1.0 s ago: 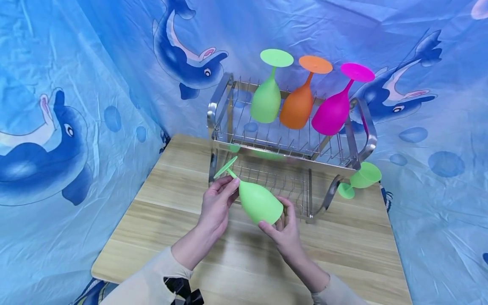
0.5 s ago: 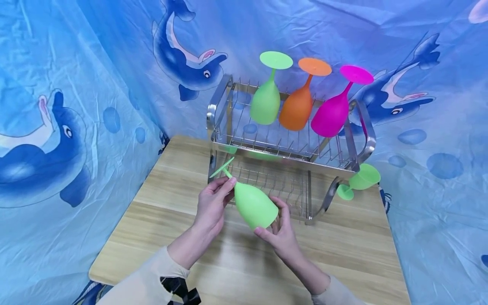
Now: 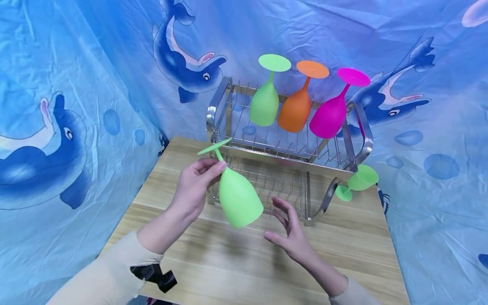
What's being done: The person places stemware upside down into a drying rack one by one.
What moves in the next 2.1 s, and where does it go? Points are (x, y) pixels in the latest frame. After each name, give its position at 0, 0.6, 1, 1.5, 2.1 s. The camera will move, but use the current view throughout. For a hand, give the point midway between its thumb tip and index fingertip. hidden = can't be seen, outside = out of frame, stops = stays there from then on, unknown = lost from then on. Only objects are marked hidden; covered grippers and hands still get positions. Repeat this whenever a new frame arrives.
green plastic wine glass: (236, 191) (237, 132) (247, 90) (245, 98) (240, 110)
left hand: (219, 164) (228, 94) (249, 56) (246, 72) (239, 88)
right hand: (266, 216) (273, 215) (278, 215) (285, 216) (285, 216)

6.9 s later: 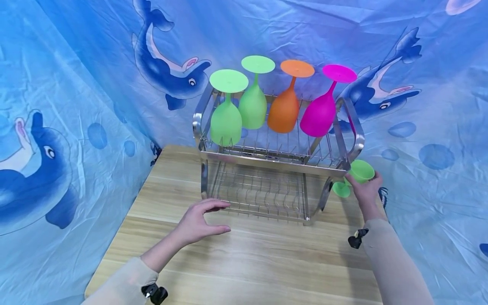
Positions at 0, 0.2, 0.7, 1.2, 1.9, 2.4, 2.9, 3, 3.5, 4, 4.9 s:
green plastic wine glass: (356, 175) (356, 175) (360, 177) (377, 184) (378, 213) (349, 224) (312, 220) (305, 218) (285, 213) (278, 211) (274, 207)
left hand: (226, 219) (226, 219) (224, 219) (227, 220) (231, 219) (238, 221) (252, 220) (255, 218) (259, 216) (259, 216) (254, 216)
right hand: (361, 173) (361, 173) (364, 173) (381, 181) (382, 215) (355, 224) (318, 217) (312, 215) (295, 211) (289, 209) (288, 205)

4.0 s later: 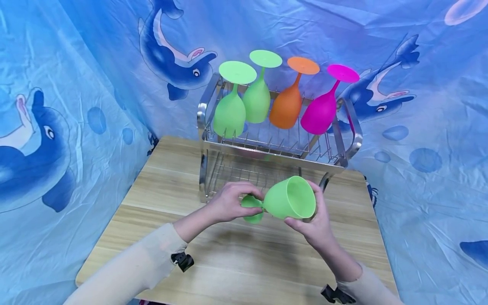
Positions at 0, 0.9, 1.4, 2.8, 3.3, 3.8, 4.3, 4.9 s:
green plastic wine glass: (283, 200) (280, 197) (272, 200) (263, 197) (267, 200) (265, 202) (256, 202) (250, 201)
left hand: (259, 208) (254, 207) (242, 206) (235, 193) (226, 183) (212, 188) (219, 193) (224, 186)
right hand: (289, 202) (289, 198) (294, 205) (281, 201) (284, 205) (282, 209) (269, 212) (260, 215)

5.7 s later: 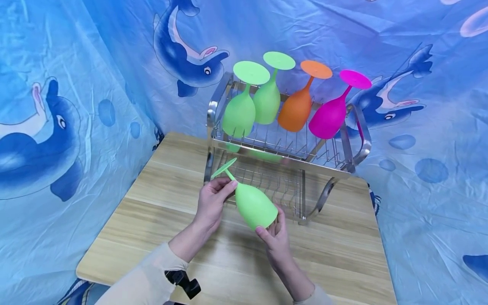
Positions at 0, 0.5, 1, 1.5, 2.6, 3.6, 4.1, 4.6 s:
green plastic wine glass: (251, 201) (247, 203) (237, 201) (248, 184) (306, 106) (303, 112) (300, 122) (293, 125)
left hand: (230, 183) (225, 184) (222, 175) (241, 151) (316, 74) (316, 83) (311, 96) (300, 102)
right hand: (257, 218) (267, 224) (280, 227) (283, 228) (289, 229) (287, 230) (283, 230) (281, 231)

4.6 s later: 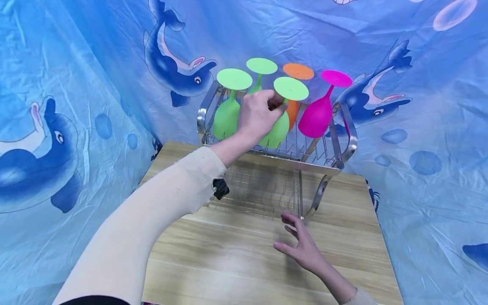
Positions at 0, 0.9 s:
left hand: (282, 103) (273, 112)

